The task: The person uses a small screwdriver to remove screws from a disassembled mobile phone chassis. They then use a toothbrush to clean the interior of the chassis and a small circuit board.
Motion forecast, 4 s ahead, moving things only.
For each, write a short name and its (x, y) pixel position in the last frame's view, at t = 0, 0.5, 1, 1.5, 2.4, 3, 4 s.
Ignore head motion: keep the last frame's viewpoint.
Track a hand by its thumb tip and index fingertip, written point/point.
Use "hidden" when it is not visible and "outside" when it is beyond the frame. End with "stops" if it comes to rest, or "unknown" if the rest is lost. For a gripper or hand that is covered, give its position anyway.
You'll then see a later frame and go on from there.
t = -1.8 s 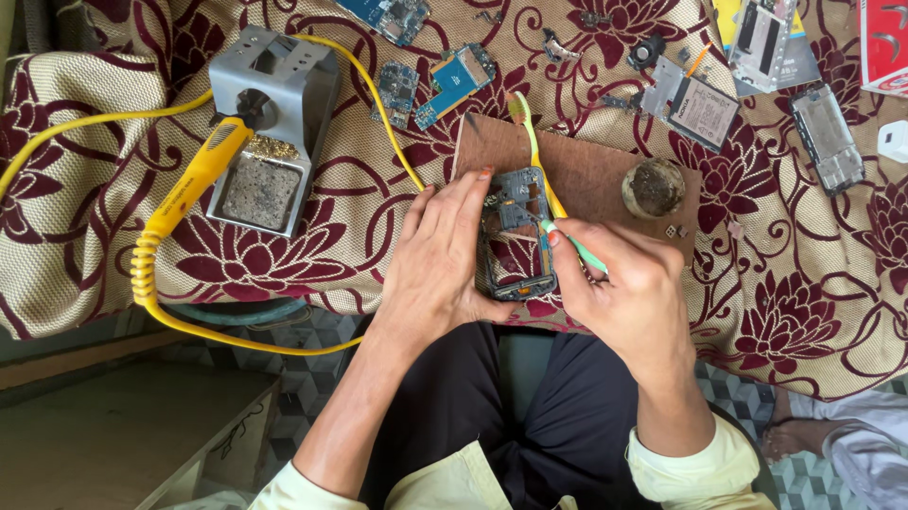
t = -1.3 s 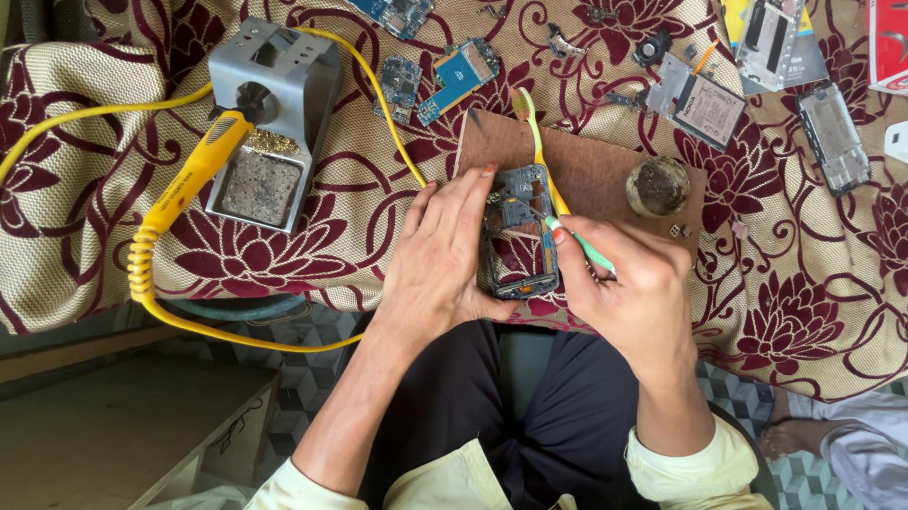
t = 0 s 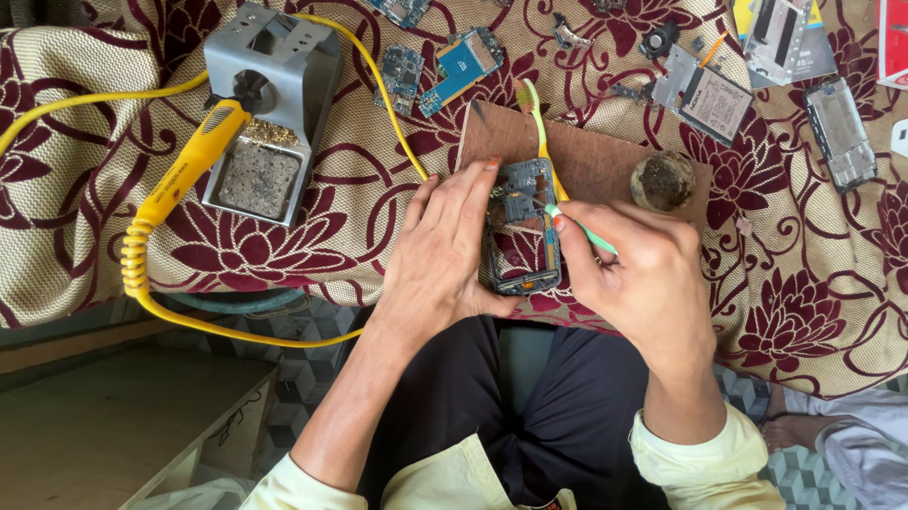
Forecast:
left hand: (505, 321)/(486, 162) (512, 313)/(491, 164) (518, 309)/(499, 177) stops

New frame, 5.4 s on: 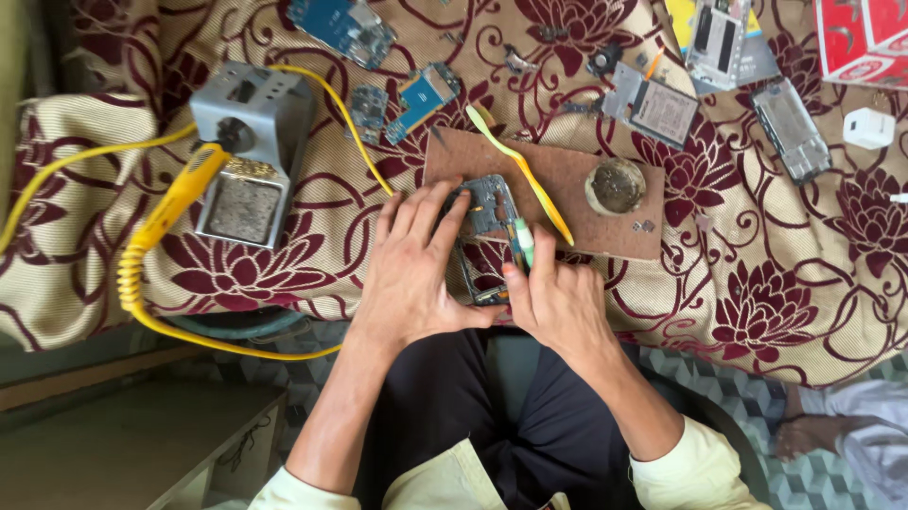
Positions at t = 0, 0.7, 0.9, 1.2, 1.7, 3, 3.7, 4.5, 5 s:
green-handled small screwdriver: (525, 241) (553, 263) (547, 296) (551, 314) (553, 316) (543, 315) (543, 315) (547, 299) (553, 293)
grey phone chassis frame: (490, 239) (494, 270) (494, 274) (500, 283) (514, 288) (506, 288) (506, 288) (513, 302) (500, 292)
left hand: (499, 316)/(463, 193) (518, 273)/(486, 215) (508, 256)/(484, 224) (502, 263)/(488, 237) (513, 272)/(512, 255) (503, 267)/(491, 257) (506, 262)/(505, 256) (475, 241)/(482, 237) (448, 177)/(441, 166)
right hand: (509, 266)/(536, 225) (507, 278)/(543, 253) (503, 280)/(537, 284) (510, 290)/(545, 301) (515, 295)/(552, 307) (509, 297)/(543, 307) (510, 298)/(539, 306) (521, 303)/(539, 302) (523, 296)/(542, 302)

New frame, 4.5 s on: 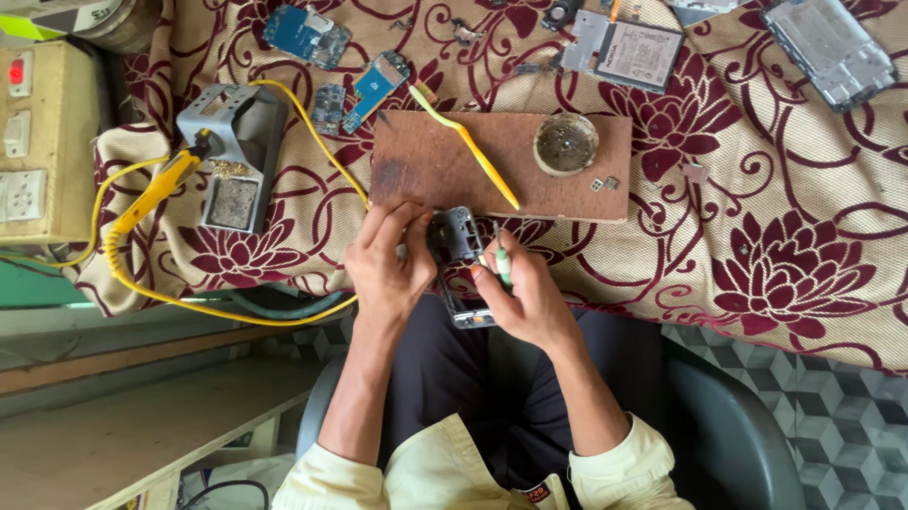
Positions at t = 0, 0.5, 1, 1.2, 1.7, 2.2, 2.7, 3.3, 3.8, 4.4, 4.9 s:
green-handled small screwdriver: (504, 265) (515, 260) (490, 213) (448, 150) (462, 186) (435, 185) (442, 191) (433, 199) (428, 186) (434, 220) (438, 223)
grey phone chassis frame: (463, 268) (460, 261) (421, 214) (407, 199) (404, 191) (406, 194) (397, 198) (390, 200) (388, 202) (393, 216) (396, 217)
left hand: (417, 214)/(419, 209) (378, 159)/(377, 151) (394, 198)/(380, 183) (382, 184)/(366, 158) (394, 181)/(376, 140) (394, 181)/(382, 147) (387, 182)/(379, 149) (380, 177)/(374, 154) (373, 168)/(372, 161) stops
right hand: (476, 270)/(495, 268) (483, 264)/(504, 270) (468, 223)/(489, 207) (438, 157)/(439, 127) (442, 176)/(454, 171) (422, 182)/(425, 169) (446, 206)/(419, 184) (435, 204)/(415, 173) (430, 195)/(406, 177) (425, 224)/(424, 204) (421, 217)/(421, 203)

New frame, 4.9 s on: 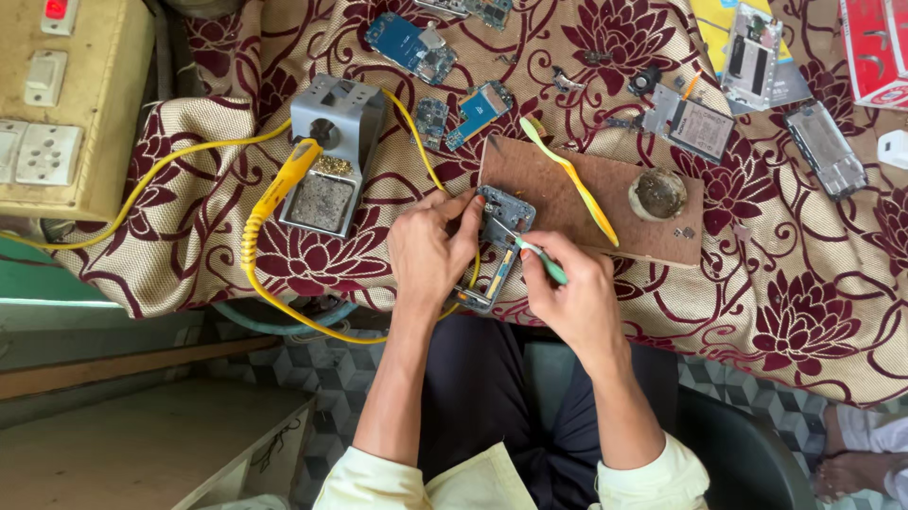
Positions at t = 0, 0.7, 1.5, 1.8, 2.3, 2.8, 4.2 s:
green-handled small screwdriver: (546, 262) (547, 249) (529, 245) (538, 229) (531, 236) (541, 248) (525, 243)
left hand: (478, 200)/(471, 189) (471, 204)/(472, 192) (478, 195)/(467, 195) (480, 197)/(467, 207) (476, 196)/(468, 202) (475, 189)/(469, 191) (475, 190)/(469, 191)
right hand: (528, 254)/(527, 239) (532, 242)/(527, 225) (515, 239)/(520, 239) (526, 230)/(523, 222) (520, 229)/(539, 229) (530, 232)/(542, 227) (517, 237)/(521, 235)

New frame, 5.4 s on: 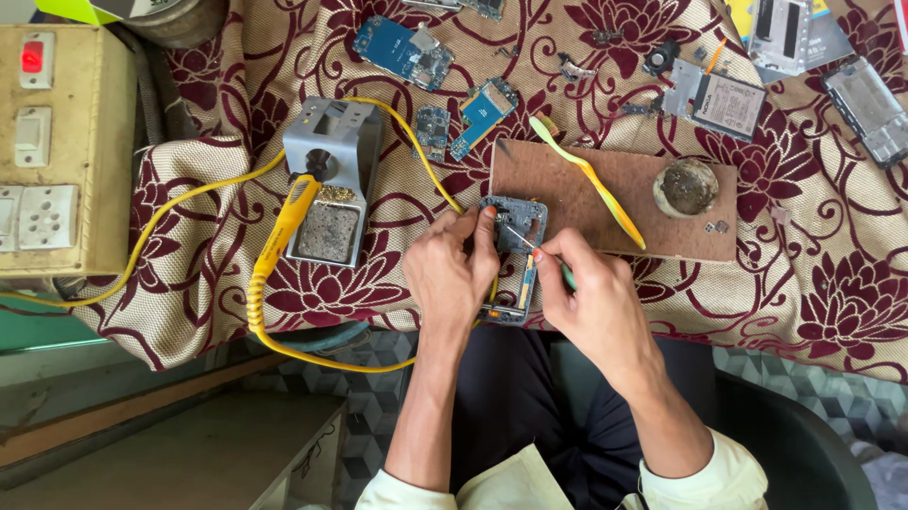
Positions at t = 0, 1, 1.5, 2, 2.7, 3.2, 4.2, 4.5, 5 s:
green-handled small screwdriver: (558, 268) (556, 263) (567, 253) (606, 305) (651, 311) (639, 308) (634, 316) (628, 315) (627, 301)
grey phone chassis frame: (509, 262) (506, 264) (508, 265) (576, 279) (634, 295) (621, 296) (623, 286) (606, 289) (588, 298)
left hand: (488, 210)/(481, 213) (488, 212)/(481, 213) (484, 213)/(476, 216) (576, 252)/(546, 224) (648, 262)/(611, 243) (633, 267)/(600, 248) (618, 269)/(613, 257) (590, 272)/(582, 263) (567, 277)/(569, 266)
right hand: (540, 256)/(551, 259) (538, 251)/(545, 255) (550, 250)/(561, 229) (586, 302)/(595, 277) (632, 315)/(636, 292) (623, 312)/(626, 289) (619, 303)/(625, 290) (613, 305)/(617, 296) (611, 302)/(602, 298)

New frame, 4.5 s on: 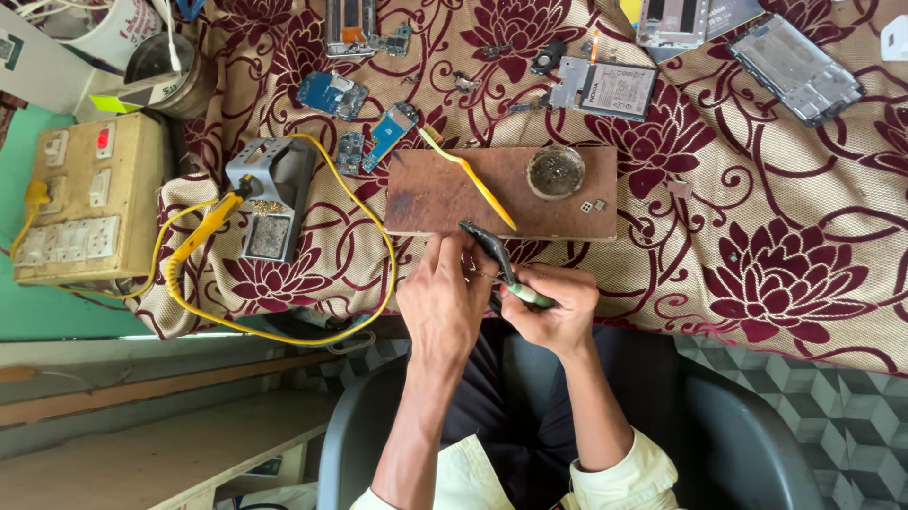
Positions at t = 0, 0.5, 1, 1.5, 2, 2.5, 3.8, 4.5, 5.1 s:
green-handled small screwdriver: (526, 293) (546, 284) (542, 291) (526, 305) (513, 308) (505, 311) (523, 297) (533, 304) (493, 292)
grey phone chassis frame: (499, 269) (506, 282) (502, 284) (497, 270) (486, 270) (479, 272) (479, 312) (486, 320) (435, 272)
left hand: (482, 255)/(467, 246) (434, 255)/(426, 244) (473, 266)/(467, 250) (481, 269)/(471, 252) (472, 264)/(464, 255) (465, 269)/(457, 260) (442, 301)/(424, 259) (443, 316)/(433, 261) (418, 258)/(413, 243)
right hand: (512, 284)/(512, 276) (527, 285)/(522, 283) (518, 287)/(522, 283) (509, 294)/(513, 274) (495, 295)/(503, 274) (487, 301)/(492, 284) (505, 307)/(501, 306) (516, 314)/(510, 310) (494, 288)/(491, 253)

